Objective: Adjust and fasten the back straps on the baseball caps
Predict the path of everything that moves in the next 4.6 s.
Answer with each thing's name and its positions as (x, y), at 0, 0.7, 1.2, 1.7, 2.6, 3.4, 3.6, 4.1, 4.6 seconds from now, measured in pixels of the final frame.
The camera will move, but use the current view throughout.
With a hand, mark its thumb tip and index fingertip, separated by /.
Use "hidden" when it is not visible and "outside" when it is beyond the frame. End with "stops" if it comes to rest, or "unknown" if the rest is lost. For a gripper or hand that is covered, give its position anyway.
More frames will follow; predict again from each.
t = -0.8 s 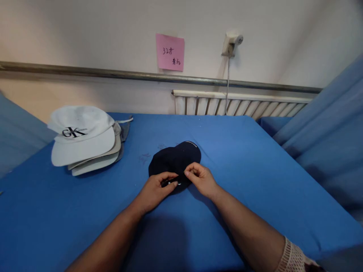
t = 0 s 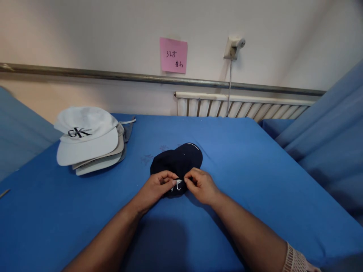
navy baseball cap: (176, 163) (176, 165) (176, 165) (177, 165) (179, 159) (182, 160) (183, 161) stops
left hand: (179, 182)/(178, 180) (181, 186)/(178, 185) (178, 191)/(179, 181) (176, 182)/(175, 178) (176, 189)/(185, 186) (166, 175)/(169, 171) (173, 171)/(178, 166) (178, 163)/(179, 162) (177, 161)/(177, 160)
right hand: (186, 181)/(185, 184) (184, 181)/(186, 183) (183, 180)/(186, 182) (186, 186)/(188, 186) (203, 174)/(199, 170) (192, 180)/(195, 183) (192, 172)/(198, 180) (192, 171)/(197, 177) (197, 162)/(199, 167)

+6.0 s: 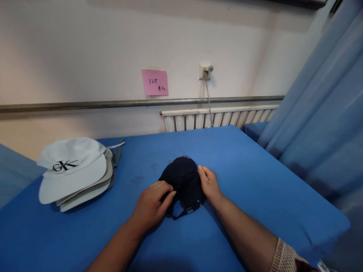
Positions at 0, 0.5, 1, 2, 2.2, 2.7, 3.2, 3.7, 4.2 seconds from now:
navy baseball cap: (182, 184) (180, 184) (182, 184) (177, 198) (176, 198) (175, 199) (175, 199) (178, 198) (178, 214)
left hand: (174, 193)/(172, 197) (172, 192)/(170, 199) (176, 193)/(174, 199) (163, 196)/(168, 184) (164, 197)/(170, 186) (152, 190)/(156, 182) (155, 190)/(158, 183) (148, 180)/(147, 177) (149, 183)/(149, 178)
right hand: (199, 167)/(201, 178) (180, 204)/(180, 192) (183, 196)/(181, 200) (194, 197)/(195, 200) (193, 198)/(194, 198) (194, 195)/(194, 199) (195, 194)/(195, 199) (187, 158)/(189, 156) (200, 172)/(203, 173)

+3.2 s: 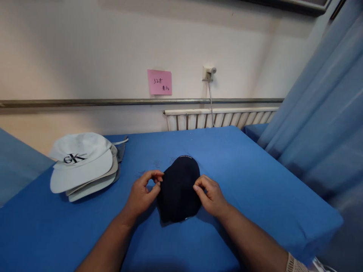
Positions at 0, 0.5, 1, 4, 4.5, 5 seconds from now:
navy baseball cap: (179, 190) (180, 192) (182, 206) (229, 130) stops
white CK baseball cap: (81, 160) (81, 160) (81, 160) (81, 160) (81, 160) (121, 171)
left hand: (159, 183)/(163, 176) (153, 173)/(152, 171) (154, 176)/(154, 172) (163, 181)/(165, 180) (84, 183)/(63, 178) unknown
right hand: (197, 187)/(196, 192) (189, 155)/(191, 153) (201, 168)/(204, 169) (214, 161)/(215, 159) (187, 187)/(184, 185) (185, 189)/(181, 188)

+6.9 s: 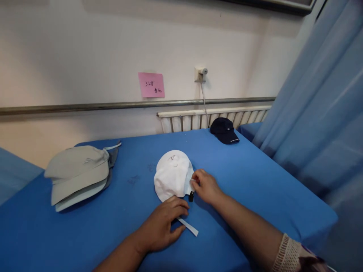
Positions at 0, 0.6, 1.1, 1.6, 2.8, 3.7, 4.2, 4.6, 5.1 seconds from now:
left hand: (183, 228)/(190, 219) (187, 215)/(188, 219) (179, 200)/(179, 204) (179, 201)/(177, 210) (180, 202)/(178, 210) (181, 201)/(179, 209) (179, 201)/(178, 207) (181, 205)/(182, 204) (179, 207)/(183, 200)
right hand: (193, 184)/(193, 181) (191, 192)/(194, 195) (191, 185)/(193, 190) (188, 191)/(189, 193) (187, 195)/(188, 196) (189, 197)/(184, 196) (187, 202)/(184, 200) (188, 200)/(184, 195) (188, 200)/(185, 196)

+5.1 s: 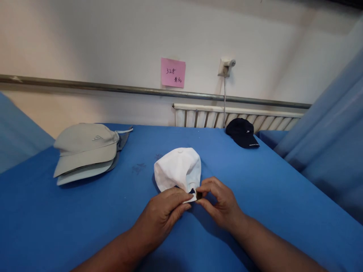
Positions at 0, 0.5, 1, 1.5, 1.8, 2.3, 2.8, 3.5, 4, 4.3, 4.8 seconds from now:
right hand: (199, 200)/(196, 194) (199, 200)/(193, 192) (199, 200)/(194, 193) (200, 201)/(194, 195) (200, 205)/(196, 202) (197, 204)/(195, 201) (196, 206)/(193, 202) (203, 203)/(199, 191) (194, 207)/(195, 205) (199, 193)/(203, 199) (208, 191)/(195, 194)

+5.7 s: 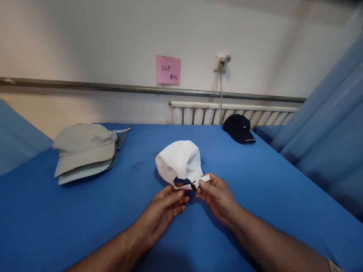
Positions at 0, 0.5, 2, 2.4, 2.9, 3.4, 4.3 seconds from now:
right hand: (200, 181)/(201, 184) (196, 183)/(198, 184) (197, 188)/(196, 191) (198, 186)/(196, 191) (199, 185)/(198, 191) (199, 183)/(197, 190) (194, 193)/(195, 196)

